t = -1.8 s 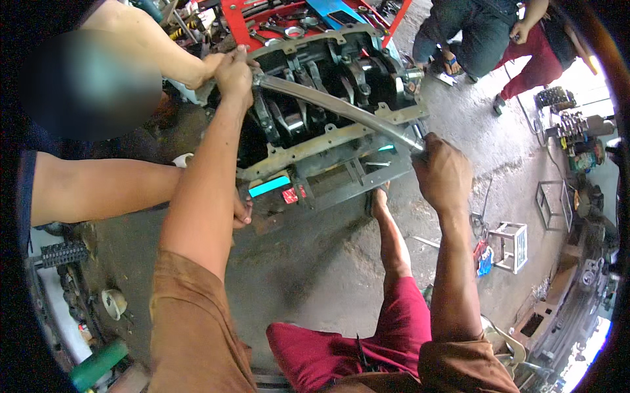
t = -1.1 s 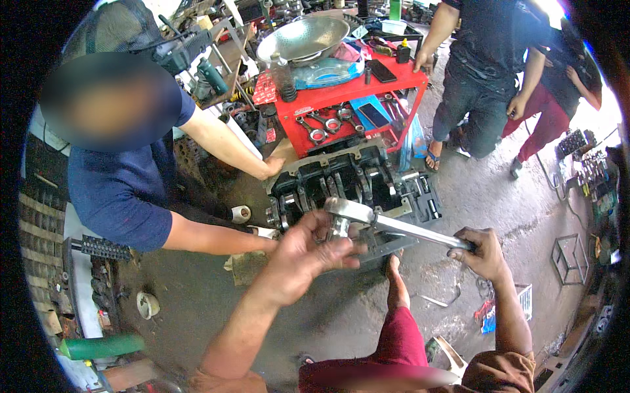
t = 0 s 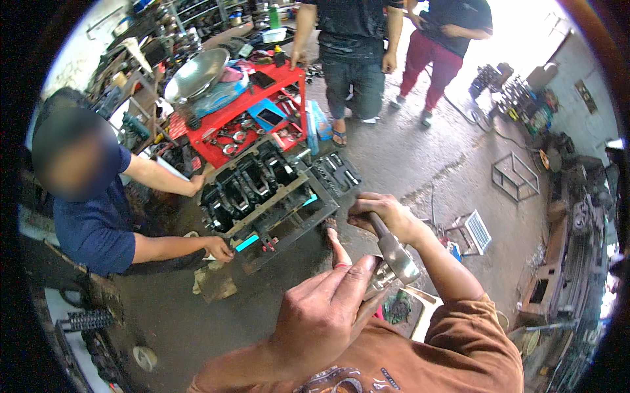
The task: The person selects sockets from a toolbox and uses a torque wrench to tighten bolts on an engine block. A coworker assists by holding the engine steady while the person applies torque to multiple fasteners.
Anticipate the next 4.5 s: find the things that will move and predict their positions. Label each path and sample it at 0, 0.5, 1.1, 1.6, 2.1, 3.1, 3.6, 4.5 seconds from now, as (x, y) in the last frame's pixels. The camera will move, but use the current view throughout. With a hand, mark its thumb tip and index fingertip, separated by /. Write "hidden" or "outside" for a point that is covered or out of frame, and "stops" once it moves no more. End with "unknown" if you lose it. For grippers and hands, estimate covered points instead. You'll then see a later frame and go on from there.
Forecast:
long chrome torque wrench: (384, 236) (413, 220) (436, 217) (382, 335) (366, 269) (397, 172) (391, 179) (382, 178)
chrome socket: (377, 281) (425, 307) (412, 314) (327, 313) (340, 261) (347, 230) (320, 182) (321, 183)
left hand: (379, 294)/(368, 256) (402, 310)/(415, 284) (384, 319)/(402, 295) (327, 318)/(328, 303) (337, 260)/(342, 250) (351, 229)/(343, 231) (323, 182)/(316, 183) (326, 188)/(320, 186)
right hand: (359, 225)/(357, 216) (381, 178)/(385, 171) (415, 165)/(420, 157) (354, 319)/(356, 335) (359, 264)/(362, 277) (400, 169)/(393, 174) (390, 173)/(390, 189) (380, 173)/(383, 187)

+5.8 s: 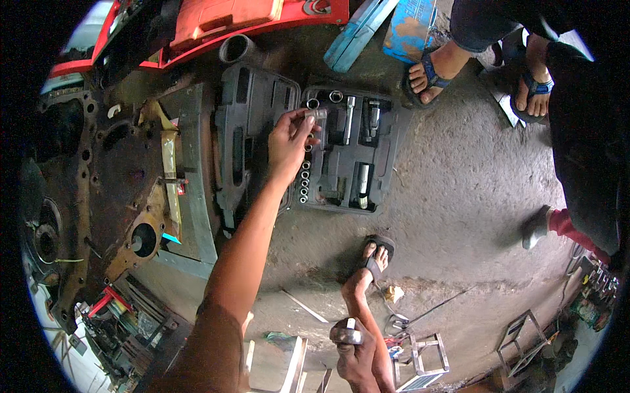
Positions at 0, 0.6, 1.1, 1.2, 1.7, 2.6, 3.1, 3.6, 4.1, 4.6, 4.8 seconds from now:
long chrome torque wrench: (348, 335) (350, 335) (348, 333) (348, 332) outside hidden hidden hidden hidden hidden hidden
chrome socket: (316, 115) (327, 159) (324, 184) (321, 192) outside hidden hidden hidden hidden hidden hidden
left hand: (313, 120)/(309, 113) (320, 171)/(313, 156) (325, 206)/(303, 178) (326, 214)/(299, 188) outside/(218, 378) unknown
right hand: (332, 339)/(336, 333) (339, 339)/(334, 332) (338, 341)/(336, 331) (337, 341)/(334, 331) outside unknown

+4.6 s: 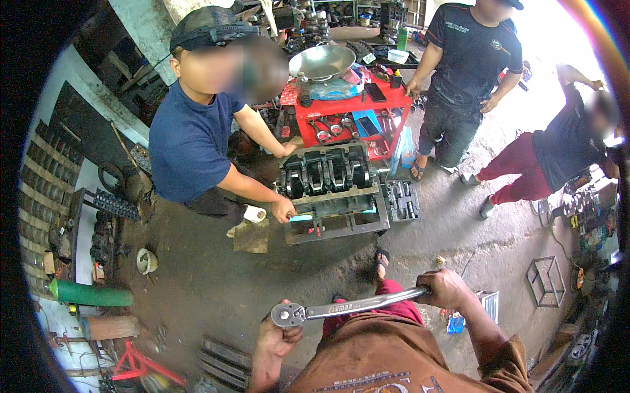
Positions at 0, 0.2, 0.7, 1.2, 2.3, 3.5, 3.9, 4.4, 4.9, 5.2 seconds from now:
long chrome torque wrench: (359, 305) (355, 288) (381, 215) (371, 271) (359, 283) (357, 288) (350, 301) (345, 307) (347, 300) (348, 305)
short chrome socket: hidden hidden hidden hidden (390, 204) (404, 182) (405, 176) (409, 151) (373, 160) (322, 165)
left hand: (280, 303)/(288, 312) (261, 283)/(274, 285) (347, 203)/(341, 204) (373, 286)/(370, 284) (364, 300)/(360, 299) (360, 306)/(355, 305) (351, 323)/(346, 322) (240, 246)/(242, 246) (348, 318)/(346, 319) (358, 318)/(354, 319)
right hand: (416, 301)/(421, 291) (411, 294)/(416, 284) (420, 226)/(428, 222) (407, 226)/(412, 227) (389, 205)/(393, 203) (409, 180)/(404, 177) (408, 177)/(405, 171) (413, 151)/(409, 145) (374, 163)/(368, 154) (329, 168)/(323, 165)

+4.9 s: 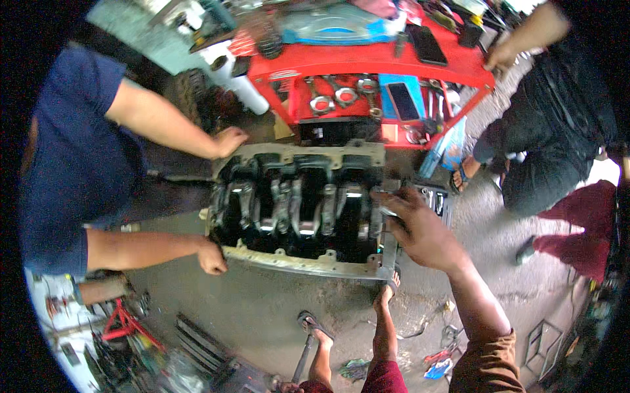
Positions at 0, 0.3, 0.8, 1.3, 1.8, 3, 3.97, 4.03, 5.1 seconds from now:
long chrome torque wrench: (300, 365) (300, 372) (295, 376) (286, 381) (323, 363) (455, 322) (438, 343) (428, 343) (375, 359)
short chrome socket: (386, 208) (290, 177) (302, 171) (287, 208) hidden (277, 185) (376, 326) (381, 333) (455, 201)
left hand: (292, 390)/(291, 389) (305, 392)/(301, 390) outside outside outside/(285, 391) (283, 192)/(273, 171) (291, 263)/(303, 256) (346, 309)/(348, 302) (353, 361)/(350, 361)
right hand: (386, 218)/(379, 189) (301, 185)/(293, 176) (313, 174)/(307, 167) (286, 224)/(284, 210) outside (470, 322)/(448, 327) (442, 350)/(433, 340) (435, 348)/(427, 332) (449, 205)/(446, 195)

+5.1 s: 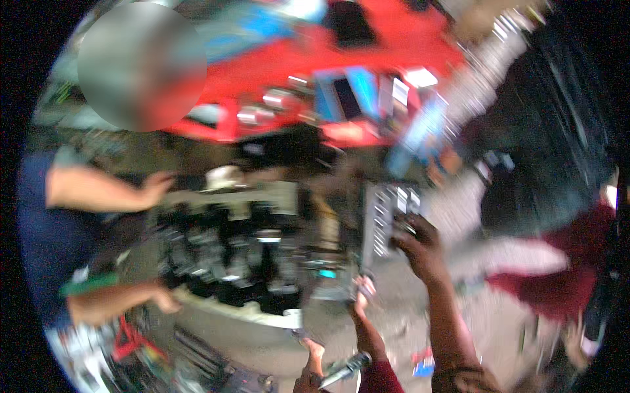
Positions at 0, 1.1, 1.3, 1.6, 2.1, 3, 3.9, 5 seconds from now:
long chrome torque wrench: (340, 373) outside outside outside outside (266, 356) (260, 383) (265, 383)
short chrome socket: (406, 228) (90, 305) (91, 301) (82, 289) (97, 266) (275, 315) (191, 264) (193, 272)
left hand: (317, 376)/(315, 375) (88, 319)/(84, 284) (86, 307)/(83, 279) (77, 302)/(77, 260) (92, 271)/(89, 247) (286, 370)/(287, 368) (278, 388)/(277, 390) (283, 389)/(280, 391)
right hand: (396, 236)/(395, 219) (405, 375)/(412, 360) (427, 364)/(431, 357) (429, 376)/(444, 366) (443, 377)/(446, 371) (286, 310)/(255, 279) (182, 250)/(178, 239) (193, 268)/(181, 264)

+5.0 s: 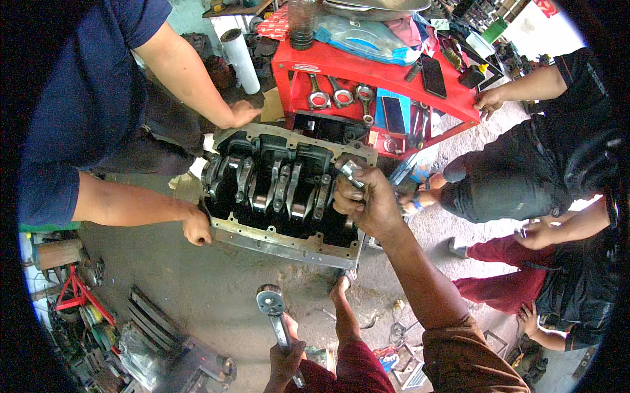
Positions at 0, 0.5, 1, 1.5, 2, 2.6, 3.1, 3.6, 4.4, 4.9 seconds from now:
long chrome torque wrench: (282, 338) (282, 338) (261, 336) (283, 332) (281, 338) hidden outside outside (352, 160) (337, 210)
short chrome socket: (352, 173) (361, 172) (397, 264) (379, 206) (350, 267) hidden hidden hidden hidden hidden
left hand: (302, 344)/(297, 348) (302, 343)/(298, 349) (278, 343)/(275, 345) (282, 332)/(280, 332) (286, 332)/(285, 329) unknown
right hand: (358, 169)/(335, 166) (366, 161)/(334, 165) (396, 257)/(400, 259) (375, 206)/(381, 205) (338, 331)/(328, 318) unknown

